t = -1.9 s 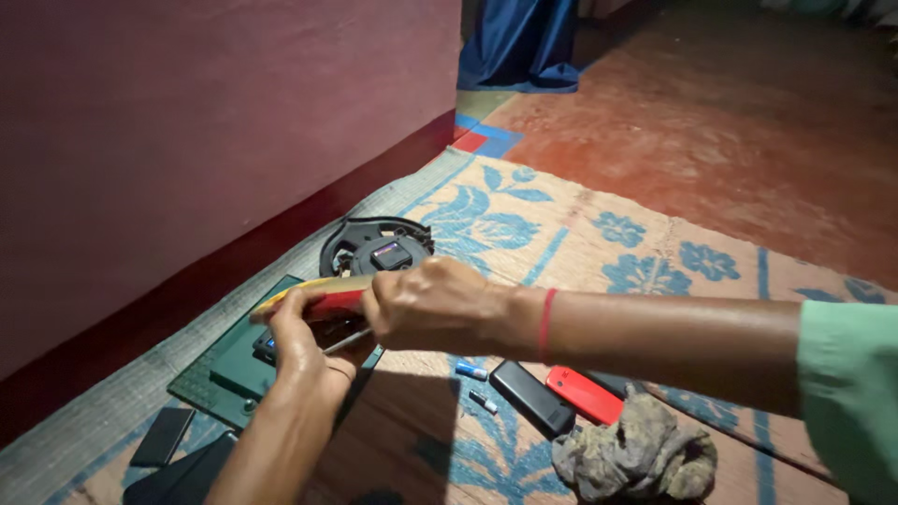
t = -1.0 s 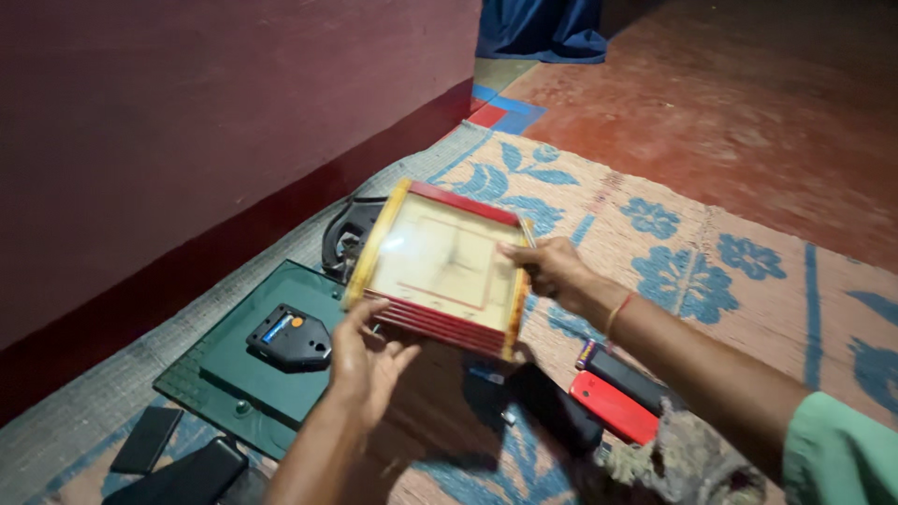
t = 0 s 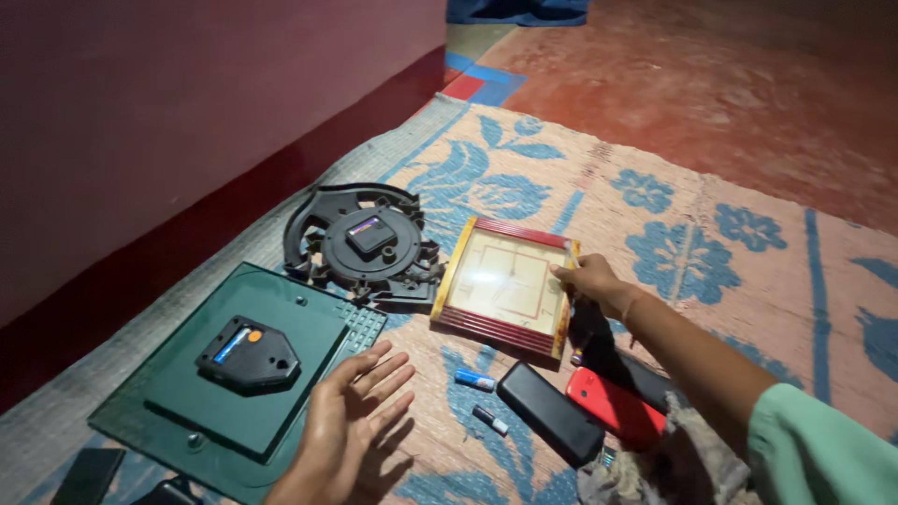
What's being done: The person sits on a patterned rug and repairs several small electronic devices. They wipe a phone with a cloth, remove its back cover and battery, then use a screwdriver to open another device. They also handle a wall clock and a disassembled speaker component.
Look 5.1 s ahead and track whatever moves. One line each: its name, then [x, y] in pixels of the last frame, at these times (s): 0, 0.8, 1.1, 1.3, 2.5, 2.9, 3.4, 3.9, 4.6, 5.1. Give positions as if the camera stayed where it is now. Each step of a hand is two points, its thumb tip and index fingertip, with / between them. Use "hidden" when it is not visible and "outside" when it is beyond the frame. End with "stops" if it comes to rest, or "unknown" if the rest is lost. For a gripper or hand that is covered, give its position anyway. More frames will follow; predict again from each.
red and yellow wall clock: [508, 286] [486, 277] [483, 286] [483, 286] [483, 286] [483, 286] [483, 286] [483, 286] [481, 280] [440, 341]
small screwdriver: hidden hidden hidden hidden hidden hidden [452, 401] [467, 353] hidden hidden
blue AA battery: [474, 379] [474, 379] [474, 379] [474, 379] hidden [461, 384] [501, 427] [545, 473] stops
small black and white battery: [490, 419] [490, 419] [490, 419] [490, 419] [490, 419] [490, 419] [477, 424] [531, 484] stops
left hand: [367, 354]/[385, 348] [366, 366]/[384, 363] [385, 375]/[391, 379] [396, 376]/[387, 369] [413, 441]/[392, 390] [414, 443]/[393, 393] [428, 455]/[405, 404] [424, 456]/[407, 404] [426, 444]/[406, 396] [411, 442]/[367, 382]
right hand: [552, 271]/[562, 284] [542, 272]/[554, 255] [528, 271]/[528, 266] [513, 304]/[520, 301] [471, 380]/[474, 366] [497, 387]/[480, 373] [468, 402]/[457, 380] [488, 362]/[494, 357] [497, 303]/[506, 321] [483, 380]/[500, 389]

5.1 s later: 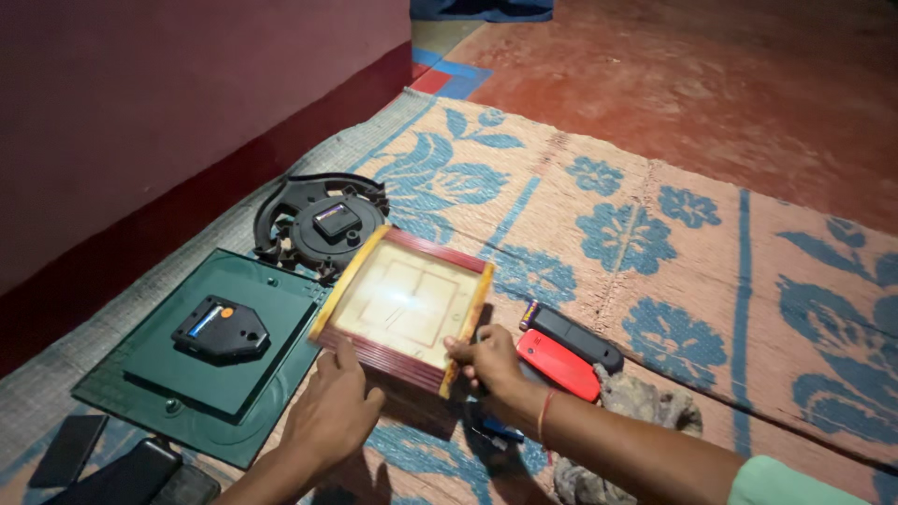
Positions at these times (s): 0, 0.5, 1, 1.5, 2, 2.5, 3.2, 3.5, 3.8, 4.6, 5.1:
red and yellow wall clock: [406, 306] [404, 342] [378, 337] [373, 333] [397, 353] stops
green-backed square wall clock: [210, 351] [210, 351] [204, 346] [205, 339] [158, 395] stops
small screwdriver: hidden hidden hidden hidden hidden [525, 286] [526, 316] [495, 382] [438, 377] [347, 309] [446, 267]
left hand: [378, 393]/[339, 343] [313, 445]/[306, 362] [285, 409]/[245, 358] [280, 397]/[239, 352] [305, 390]/[317, 332] [384, 370]/[421, 303] [416, 439]/[440, 360] [360, 473]/[382, 390] [292, 483]/[310, 407] [222, 471]/[184, 458] [151, 460]/[109, 466]
right hand: [447, 342]/[462, 349] [440, 379]/[449, 395] [408, 377]/[416, 389] [404, 372]/[414, 389] [438, 378]/[447, 394] [515, 304]/[523, 309] [535, 351]/[534, 338] [517, 404]/[516, 387] [480, 393]/[495, 379] [375, 296]/[411, 284] [488, 236]/[517, 230]

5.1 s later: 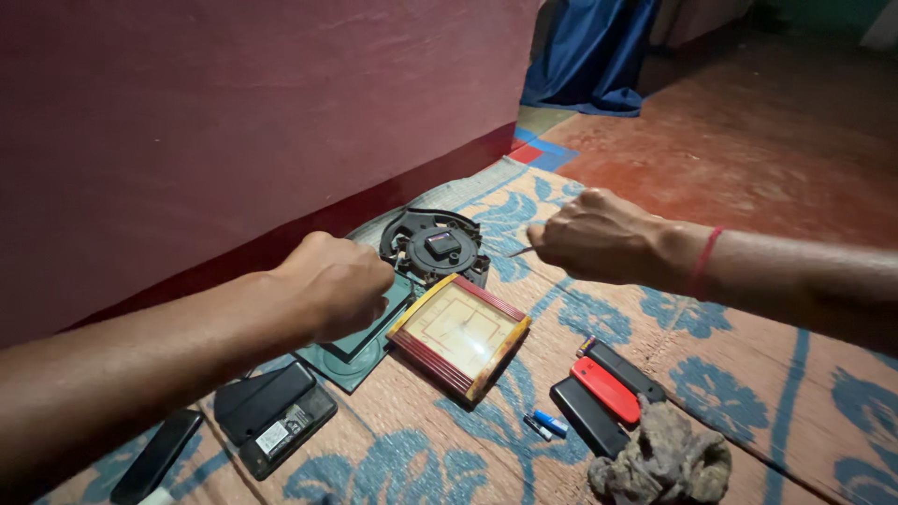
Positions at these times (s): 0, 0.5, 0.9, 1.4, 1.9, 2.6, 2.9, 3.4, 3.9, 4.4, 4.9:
green-backed square wall clock: [362, 330] [362, 330] [362, 330] [362, 330] [306, 260] [300, 252] [273, 214] [307, 191] [327, 238] [334, 223] [332, 221]
small screwdriver: [523, 251] [512, 275] [437, 306] hidden hidden hidden hidden [406, 187] [434, 185] [445, 185] [419, 216]
left hand: [374, 303]/[354, 304] [391, 299]/[382, 305] [388, 300]/[378, 312] [318, 310]/[315, 314] [294, 316]/[286, 321] [289, 328]/[278, 323] [293, 312]/[271, 308] [329, 308]/[298, 307] [313, 317]/[310, 346] [338, 322]/[335, 334] [348, 315]/[333, 320]
right hand: [551, 236]/[569, 236] [540, 264]/[560, 259] [461, 292]/[465, 275] [382, 333]/[396, 316] [350, 377]/[356, 366] [344, 378]/[341, 355] [333, 303]/[335, 293] [405, 190]/[417, 191] [422, 196]/[427, 207] [430, 191]/[430, 201] [402, 230]/[425, 218]

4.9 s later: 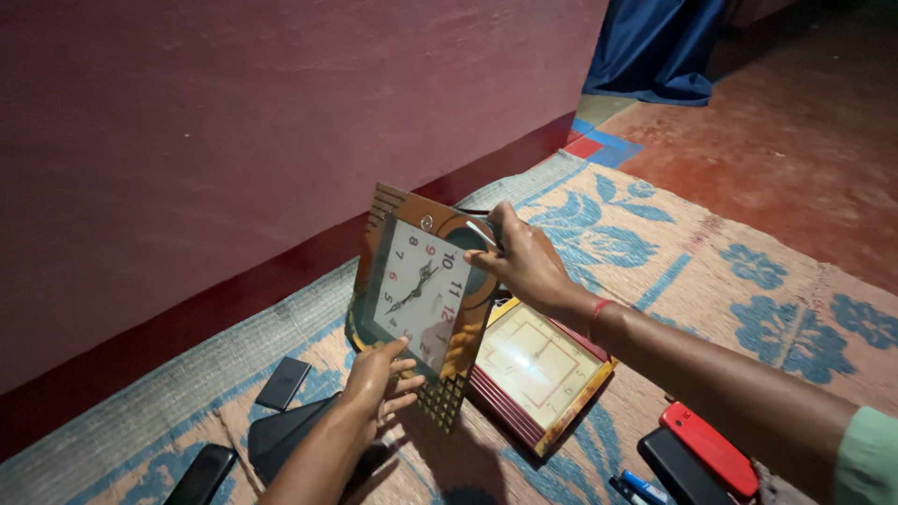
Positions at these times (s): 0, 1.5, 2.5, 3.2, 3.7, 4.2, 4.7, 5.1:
green-backed square wall clock: [424, 296] [421, 285] [401, 253] [386, 314] [392, 316] [389, 325] stops
small screwdriver: [485, 237] [521, 221] [392, 309] [453, 338] [489, 355] [470, 362] [472, 381] [474, 398]
phone with exposed back: [338, 471] [338, 471] [338, 471] [338, 471] [338, 471] [338, 471] [338, 471] [339, 491]
left hand: [399, 346]/[381, 346] [380, 360]/[383, 378] [356, 319]/[370, 333] [358, 354]/[365, 381] [364, 366]/[353, 381] [346, 421]/[333, 394] [331, 442]/[334, 388] [327, 465]/[340, 409]
right hand: [466, 255]/[491, 239] [491, 239]/[499, 242] [423, 288]/[410, 261] [406, 399]/[400, 369] [427, 375]/[430, 355] [429, 380]/[428, 360] [434, 395]/[417, 376] [395, 465]/[381, 442]

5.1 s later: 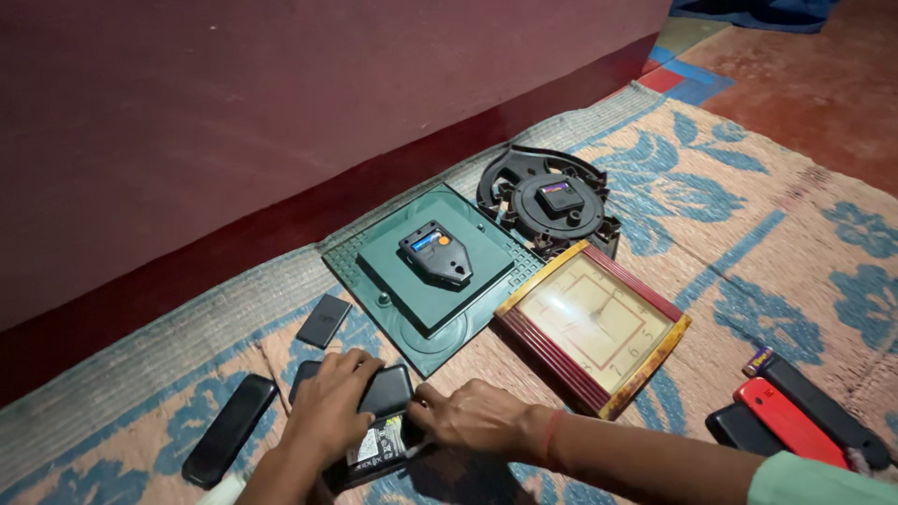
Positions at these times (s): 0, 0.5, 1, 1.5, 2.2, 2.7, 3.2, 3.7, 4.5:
small screwdriver: [531, 365] [536, 396] [607, 356] hidden hidden [527, 462] stops
phone with exposed back: [379, 446] [395, 438] [390, 443] [385, 449] stops
left hand: [367, 419]/[381, 362] [380, 422]/[383, 361] [475, 405]/[471, 337] [549, 444]/[552, 371] [593, 477]/[608, 396] outside/[666, 443] outside/[653, 454] outside/[622, 450] outside/[613, 445]
right hand: [439, 427]/[424, 402] [477, 451]/[457, 423] [618, 351]/[614, 339] [589, 442]/[560, 407] [780, 504]/[768, 409] outside/[820, 480] outside/[808, 465] [758, 489]/[794, 452] [744, 468]/[788, 455]

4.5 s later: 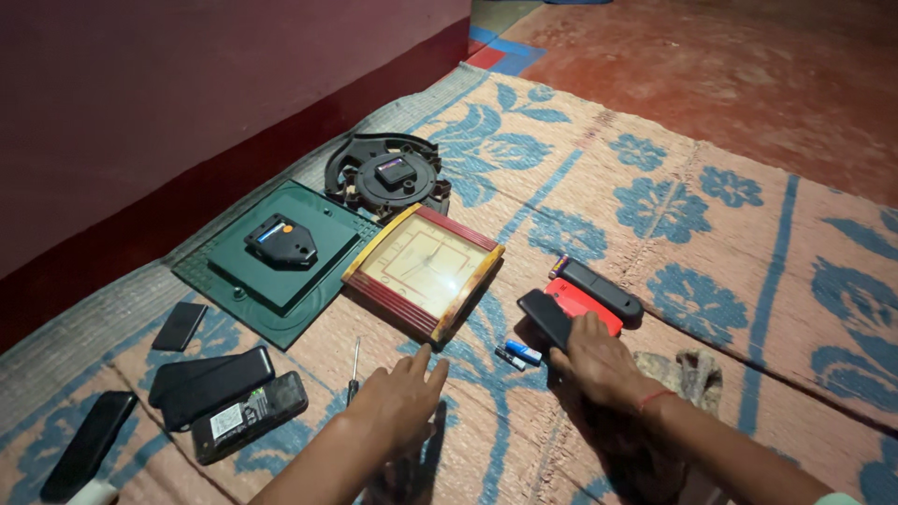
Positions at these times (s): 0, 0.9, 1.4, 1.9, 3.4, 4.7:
black mobile phone: [550, 321] [439, 360] [433, 350] [440, 368] [454, 402] [455, 402]
dirty grey cloth: [659, 407] [659, 407] [659, 407] [650, 421] [528, 405] [525, 366]
left hand: [429, 432]/[438, 360] [418, 315]/[425, 354] [409, 337]/[413, 350] [422, 372]/[414, 373] [437, 429]/[428, 422] [442, 427]/[432, 419]
right hand: [551, 355]/[581, 336] [456, 392]/[452, 339] [467, 374]/[465, 306] [605, 383]/[622, 369] [523, 472]/[494, 449] [467, 378]/[456, 361]

